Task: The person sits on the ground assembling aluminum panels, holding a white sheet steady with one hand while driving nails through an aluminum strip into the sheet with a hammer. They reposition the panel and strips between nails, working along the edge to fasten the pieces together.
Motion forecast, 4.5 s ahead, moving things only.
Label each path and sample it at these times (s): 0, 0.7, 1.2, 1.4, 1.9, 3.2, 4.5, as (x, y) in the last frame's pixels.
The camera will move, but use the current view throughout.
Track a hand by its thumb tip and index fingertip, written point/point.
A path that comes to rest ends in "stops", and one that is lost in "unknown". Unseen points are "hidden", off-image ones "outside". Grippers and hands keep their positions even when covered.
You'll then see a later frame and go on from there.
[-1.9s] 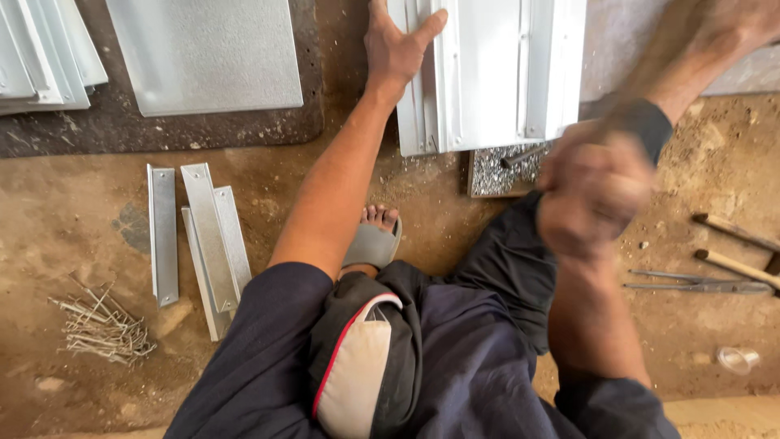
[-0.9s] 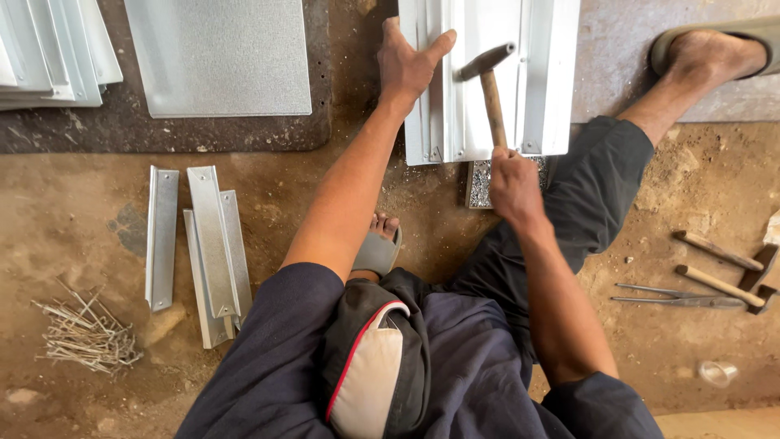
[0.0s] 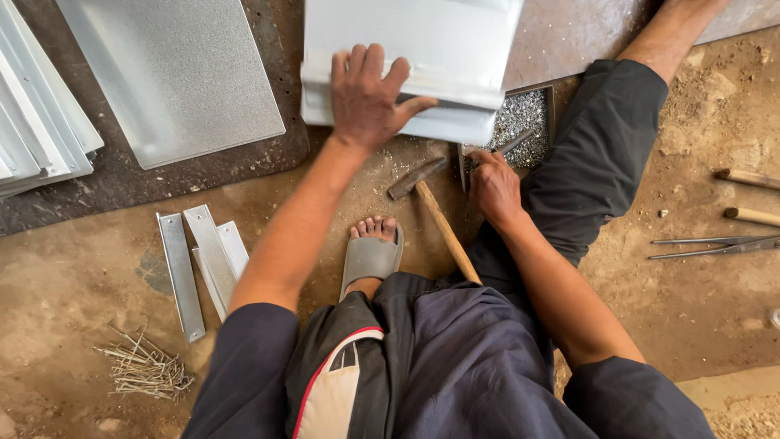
wooden-handled hammer: (440, 221) (440, 221) (440, 221) (440, 221) (440, 221) (468, 159) (473, 162)
aluminum panel with riveted strips: (408, 61) (405, 59) (407, 67) (409, 73) (423, 71) (420, 86) (412, 59)
left hand: (441, 102)/(397, 73) (377, 116)/(407, 112) (394, 119)/(406, 118) (387, 124)/(406, 122) (373, 116)/(400, 112) (384, 135)/(407, 124) (396, 123)/(410, 118)
right hand: (477, 171)/(477, 174) (492, 146)/(497, 160) (449, 149)/(443, 143) (446, 151)/(446, 143) (434, 118)/(433, 112) (478, 195)/(482, 210) (478, 190)/(482, 209)

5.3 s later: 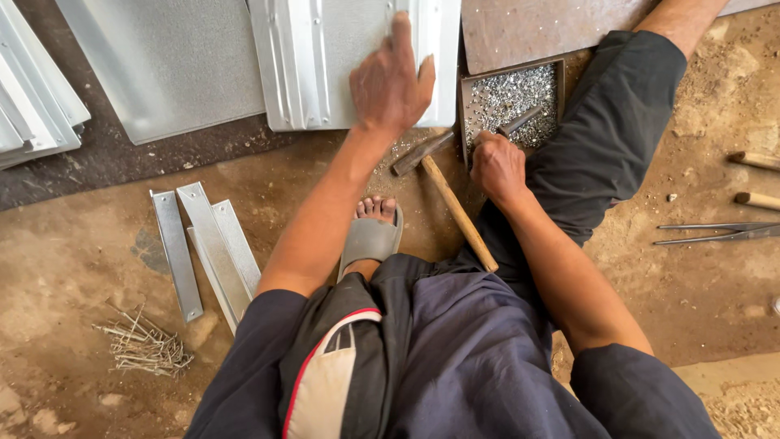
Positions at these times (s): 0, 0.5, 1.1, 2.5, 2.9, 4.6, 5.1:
wooden-handled hammer: (451, 201) (451, 201) (451, 201) (451, 201) (451, 201) (498, 137) (679, 240)
aluminum panel with riveted strips: (356, 59) (358, 63) (357, 65) (359, 68) (362, 69) hidden (369, 75)
left hand: (423, 57)/(403, 21) (439, 127)/(421, 78) (424, 114)/(408, 69) (429, 102)/(438, 49) (412, 93)/(437, 60) unknown
right hand: (478, 152)/(478, 154) (485, 142)/(490, 145) (482, 142)/(483, 143) (475, 98)/(465, 89) (463, 102)/(458, 92) (510, 185)/(494, 207) (563, 236)/(544, 220)

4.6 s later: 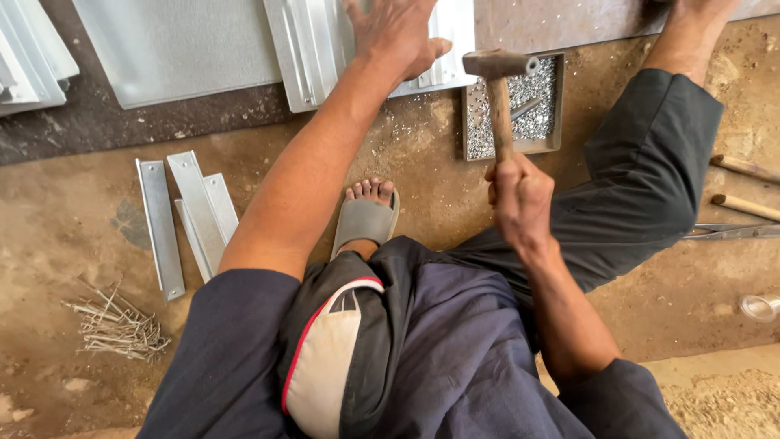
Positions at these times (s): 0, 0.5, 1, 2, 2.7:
wooden-handled hammer: (501, 119) (673, 217) (455, 184) (448, 193) (448, 193)
aluminum panel with riveted strips: hidden (372, 56) (370, 49) (388, 59) (391, 61)
right hand: (509, 168)/(492, 191) (562, 214)/(542, 202) (449, 201)/(463, 223) (487, 137)/(493, 146) (443, 115)/(443, 106)

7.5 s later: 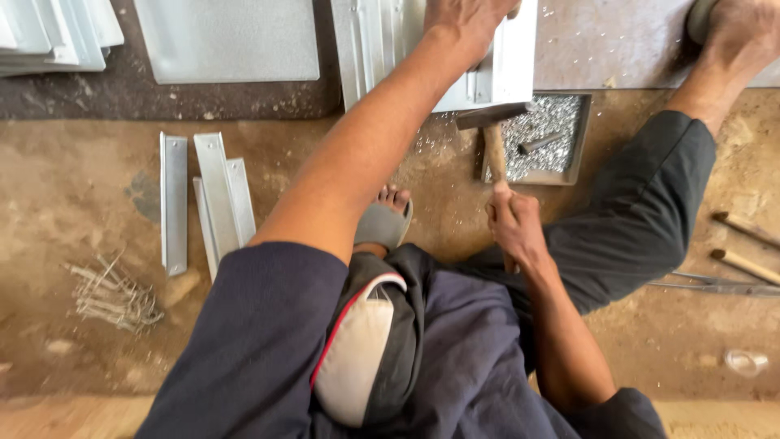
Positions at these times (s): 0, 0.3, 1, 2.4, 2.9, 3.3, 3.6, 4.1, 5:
wooden-handled hammer: (497, 165) (460, 197) (461, 204) stops
aluminum panel with riveted strips: (436, 51) (434, 40) (430, 9) (140, 1) hidden hidden hidden hidden hidden
flat aluminum sheet: (229, 40) (229, 40) (229, 40) (229, 40) (229, 40) (229, 40) (229, 40) (230, 34) (361, 20)
right hand: (494, 186)/(490, 214) (446, 212)/(459, 233) (469, 162)/(463, 166) (485, 159)/(480, 169) (493, 162)/(489, 174) (493, 165)/(489, 177) (491, 165)/(488, 177) (485, 175)/(486, 180) (439, 106)/(433, 94)

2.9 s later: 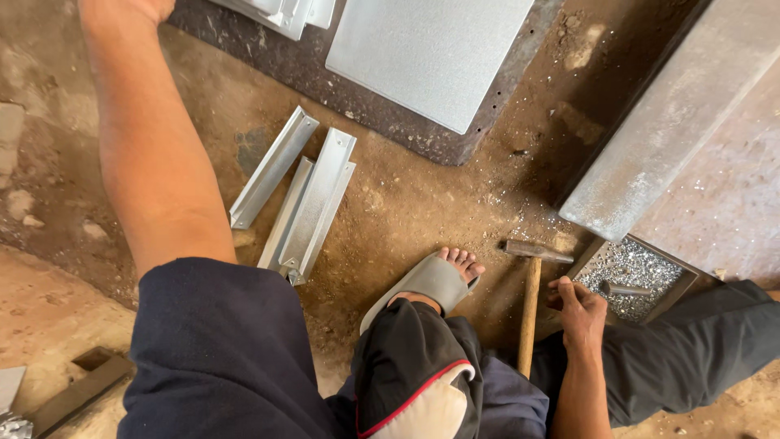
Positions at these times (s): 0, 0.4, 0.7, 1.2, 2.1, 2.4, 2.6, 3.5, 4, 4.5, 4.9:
flat aluminum sheet: (427, 51) (427, 51) (427, 51) (415, 67) (558, 136) (632, 202) (636, 198) (636, 198) (636, 198) (636, 198) (666, 224)
bent aluminum strip: (316, 202) (316, 202) (316, 202) (316, 202) (316, 202) (316, 202) (316, 202) (317, 185) (440, 129) (613, 173) (626, 196)
right hand: (563, 278)/(552, 285) (563, 282)/(552, 289) (560, 280)/(550, 288) (553, 288)/(549, 292) (566, 225)/(563, 210) (662, 268)/(649, 260) (666, 269)/(658, 261) (605, 266)/(597, 265) (552, 274)/(546, 271) (580, 285)/(579, 279) (590, 228)/(608, 211)

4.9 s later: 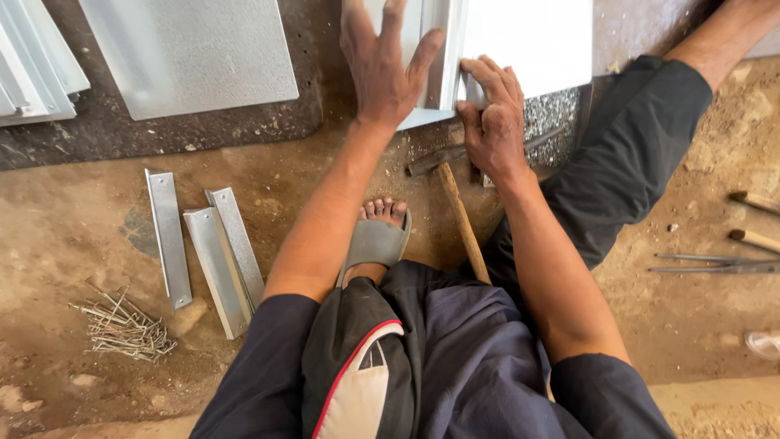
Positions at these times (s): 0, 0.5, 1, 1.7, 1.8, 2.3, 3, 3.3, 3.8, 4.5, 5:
flat aluminum sheet: (500, 51) (494, 58) (492, 54) (489, 43) (487, 45) (493, 56) (492, 59) (492, 56) (492, 72) (488, 80) (489, 79)
bent aluminum strip: (446, 51) (442, 63) (435, 60) (426, 54) (425, 55) (430, 65) (429, 70) (430, 66) (431, 72) stops
left hand: (444, 39)/outside (436, 47)/(435, 28) (435, 46)/(433, 24) (437, 42)/(435, 23) (437, 42)/(433, 24) (434, 43)/(432, 24) (431, 43)/(429, 21) (432, 45)/(376, 14) (428, 46)/(391, 21) (425, 49)/(387, 22) (424, 51)/(385, 19)
right hand: (457, 99)/(461, 73) (453, 102)/(455, 72) (449, 106)/(453, 73) (448, 104)/(453, 71) (447, 104)/(453, 71) (448, 105)/(451, 74) (449, 103)/(453, 71) (446, 101)/(448, 75) (520, 93)/(508, 110) (498, 160)/(498, 162) (499, 149)/(492, 155)

